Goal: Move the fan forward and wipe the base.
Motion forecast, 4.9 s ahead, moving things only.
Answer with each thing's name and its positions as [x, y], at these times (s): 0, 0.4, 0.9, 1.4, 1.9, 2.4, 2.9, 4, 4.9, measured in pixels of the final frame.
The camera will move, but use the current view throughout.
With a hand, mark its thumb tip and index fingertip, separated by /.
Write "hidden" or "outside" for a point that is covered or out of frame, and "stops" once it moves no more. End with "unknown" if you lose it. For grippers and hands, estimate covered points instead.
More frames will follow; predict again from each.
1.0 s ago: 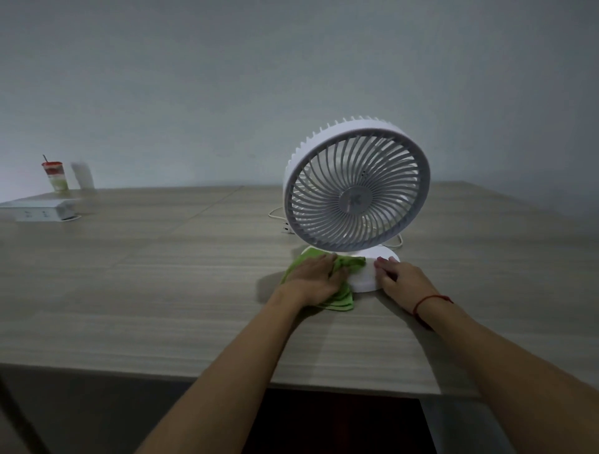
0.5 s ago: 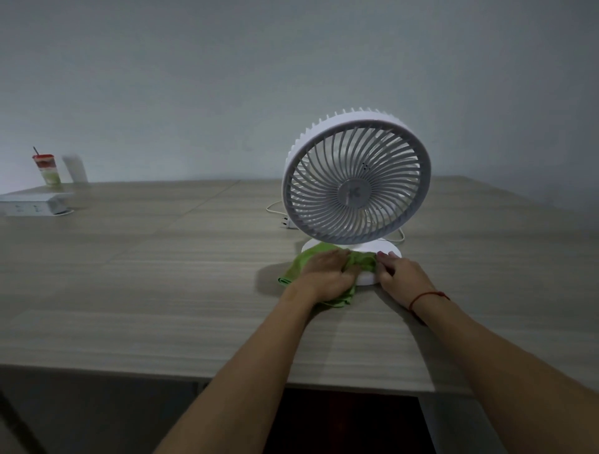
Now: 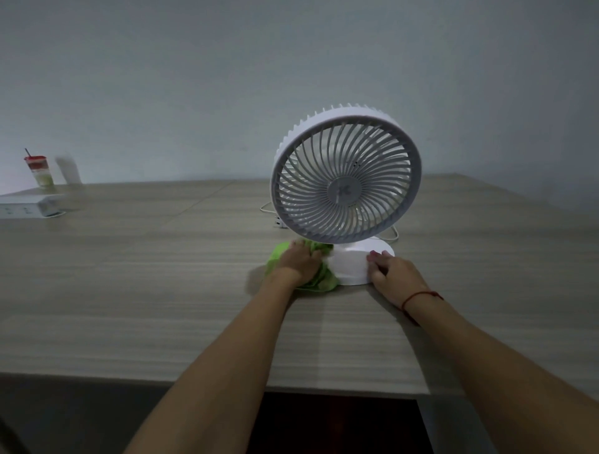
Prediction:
green cleaning cloth: [303, 267] [325, 272] [348, 280] [357, 274] [379, 276] [405, 276] [370, 278] [377, 290] [331, 306]
left hand: [315, 250]/[307, 247] [358, 260]/[347, 267] [326, 270]/[324, 266] [306, 262]/[300, 256] [312, 265]/[307, 251] [312, 265]/[307, 251] [312, 265]/[308, 251] [344, 259]/[327, 278] [287, 269]/[289, 276]
right hand: [370, 266]/[366, 255] [377, 267]/[371, 271] [362, 265]/[365, 275] [324, 276]/[336, 257] [347, 259]/[350, 257] [380, 268]/[378, 261] [343, 281]/[339, 271] [401, 264]/[418, 280] [352, 271]/[355, 278]

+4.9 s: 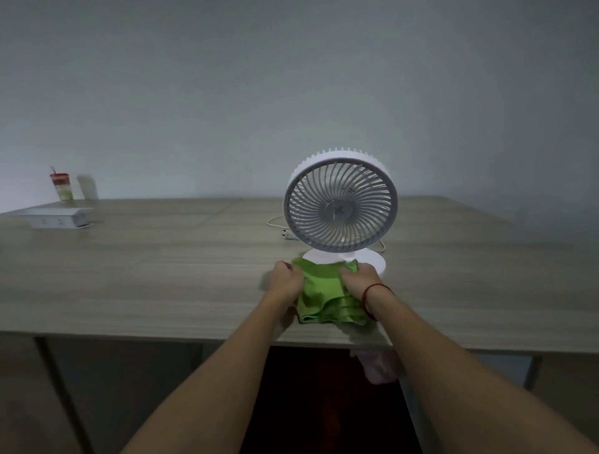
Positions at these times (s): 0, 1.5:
green cleaning cloth: [328, 292] [223, 287]
right hand: [343, 267]/[345, 273] [323, 269]/[332, 264]

